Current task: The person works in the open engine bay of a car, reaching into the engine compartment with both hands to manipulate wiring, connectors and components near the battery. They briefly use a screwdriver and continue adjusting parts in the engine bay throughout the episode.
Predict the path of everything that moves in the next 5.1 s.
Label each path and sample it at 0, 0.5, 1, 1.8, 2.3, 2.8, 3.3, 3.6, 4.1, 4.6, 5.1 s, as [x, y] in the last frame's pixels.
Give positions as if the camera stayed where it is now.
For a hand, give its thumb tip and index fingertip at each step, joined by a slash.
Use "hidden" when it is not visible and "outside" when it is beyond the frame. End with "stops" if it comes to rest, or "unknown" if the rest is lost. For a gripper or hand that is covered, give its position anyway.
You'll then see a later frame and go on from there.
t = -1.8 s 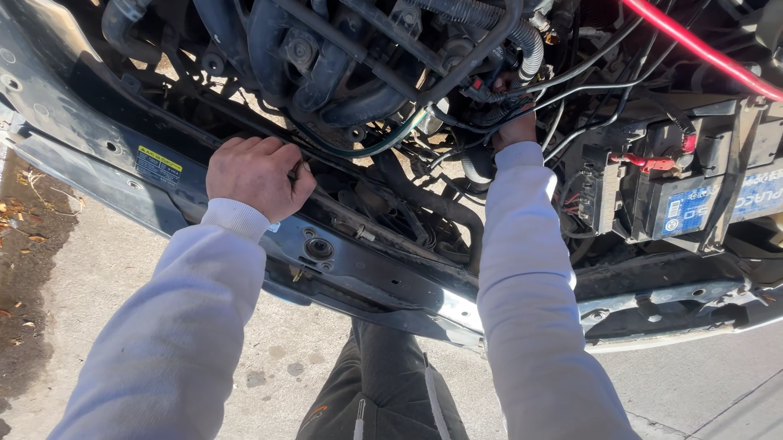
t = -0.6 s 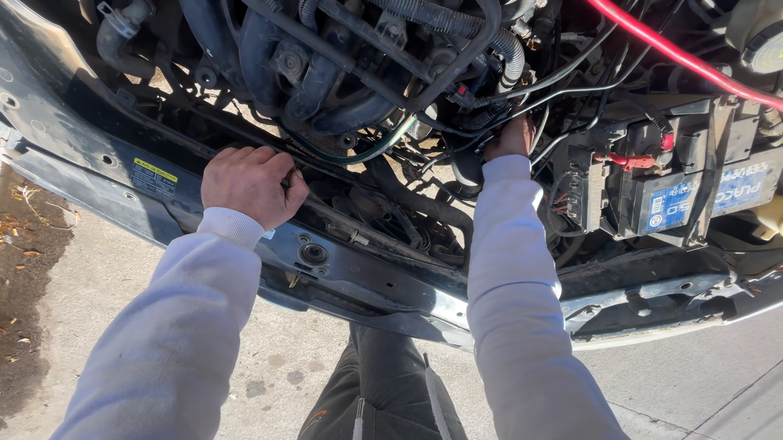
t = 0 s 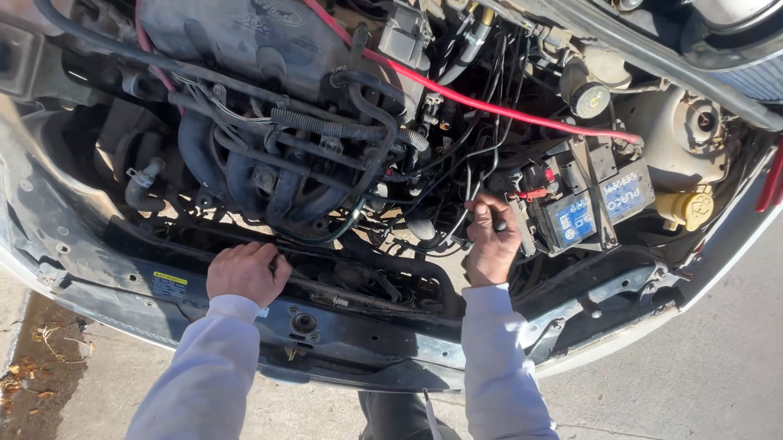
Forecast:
small black-handled ratchet wrench: [495, 220] hidden hidden [448, 107] [488, 262] [458, 207] [483, 127] [484, 119] [487, 105] [490, 90] hidden
left hand: [278, 255]/[270, 263] [279, 264]/[269, 269] [285, 274]/[272, 282] [281, 269]/[267, 277] [286, 245]/[275, 253] [282, 240]/[270, 249] [285, 243]/[271, 256] [289, 244]/[273, 258] [290, 244]/[274, 258] stops

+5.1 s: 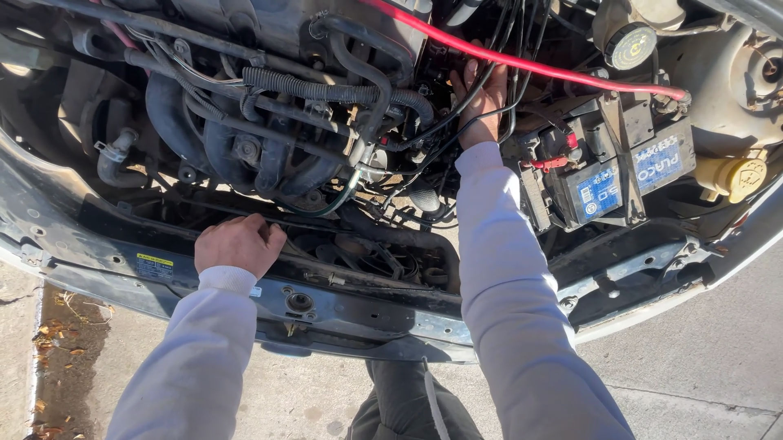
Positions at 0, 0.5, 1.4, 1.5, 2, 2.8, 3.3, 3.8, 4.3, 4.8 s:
small black-handled ratchet wrench: hidden hidden [487, 36] [485, 37] [493, 40] [472, 80] [460, 103] [459, 107] [457, 111] hidden
right hand: [472, 61]/[484, 49] [480, 76]/[472, 65] [506, 44]/[478, 37] [504, 45]/[476, 39] [509, 53]/[472, 57] [472, 64]/[463, 69] [446, 104]/[460, 94] [490, 60]/[463, 58] [445, 113]/[451, 93] [490, 64]/[492, 61]

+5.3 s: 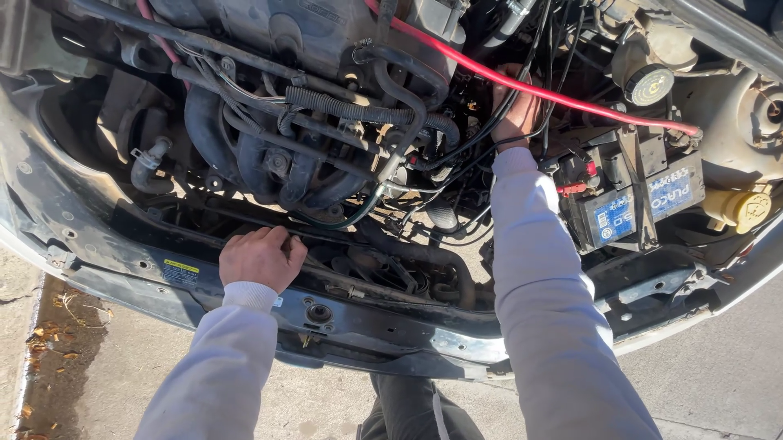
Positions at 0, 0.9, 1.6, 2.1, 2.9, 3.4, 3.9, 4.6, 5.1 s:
small black-handled ratchet wrench: hidden [511, 60] [494, 92] [484, 112] [491, 108] [471, 124] [507, 67] [492, 92] [481, 110]
right hand: [501, 75]/[505, 67] [511, 52]/[508, 57] [497, 76]/[511, 74] [474, 98]/[483, 92] [481, 99]/[487, 103] [473, 80]/[484, 81] [485, 89]/[489, 86] [471, 105]/[480, 101] [471, 101]/[480, 88]

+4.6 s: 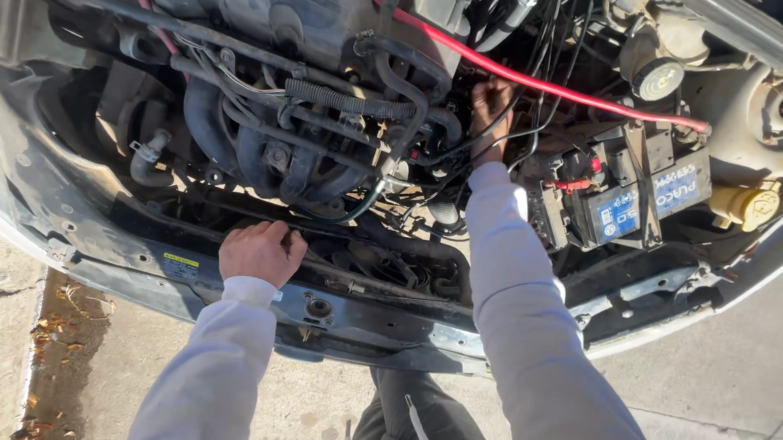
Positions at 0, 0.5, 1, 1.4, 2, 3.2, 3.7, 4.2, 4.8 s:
small black-handled ratchet wrench: [498, 80] [486, 98] hidden hidden hidden [481, 100] [482, 105] [493, 74] [519, 48]
right hand: [476, 93]/[485, 88] [476, 88]/[486, 75] [494, 64]/[502, 64] [492, 57]/[497, 57] [487, 69]/[490, 70] [476, 81]/[491, 74] [479, 74]/[490, 66] [477, 73]/[494, 68] [500, 53]/[513, 50]

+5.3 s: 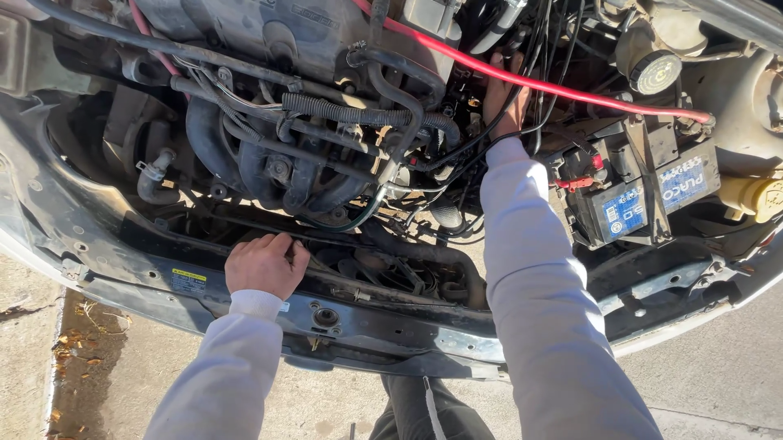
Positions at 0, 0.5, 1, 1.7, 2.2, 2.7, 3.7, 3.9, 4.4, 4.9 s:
small black-handled ratchet wrench: [507, 59] [481, 98] [472, 122] [510, 58] [512, 57] [514, 56] [488, 93] [483, 100] [509, 46] hidden
right hand: [492, 58]/[499, 58] [479, 94]/[487, 79] [479, 106]/[482, 85] [492, 63]/[505, 60] [484, 78]/[503, 70] [494, 73]/[503, 65] [490, 60]/[509, 54] [485, 83]/[498, 73] [490, 59]/[502, 59] [485, 53]/[500, 51]

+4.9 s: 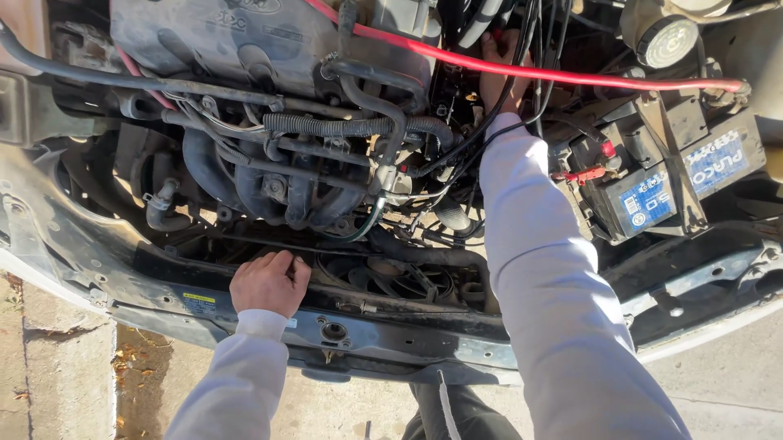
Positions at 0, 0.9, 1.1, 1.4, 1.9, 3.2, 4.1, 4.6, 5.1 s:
small black-handled ratchet wrench: hidden hidden hidden [466, 113] [493, 49] hidden [475, 92] [475, 93] hidden
right hand: [480, 37]/[497, 32] [483, 69]/[480, 69] [480, 53]/[494, 46] [469, 86]/[469, 83] [481, 60]/[475, 69] [475, 40]/[494, 27] [467, 75]/[484, 56] [471, 75]/[482, 61] [484, 55]/[506, 39]

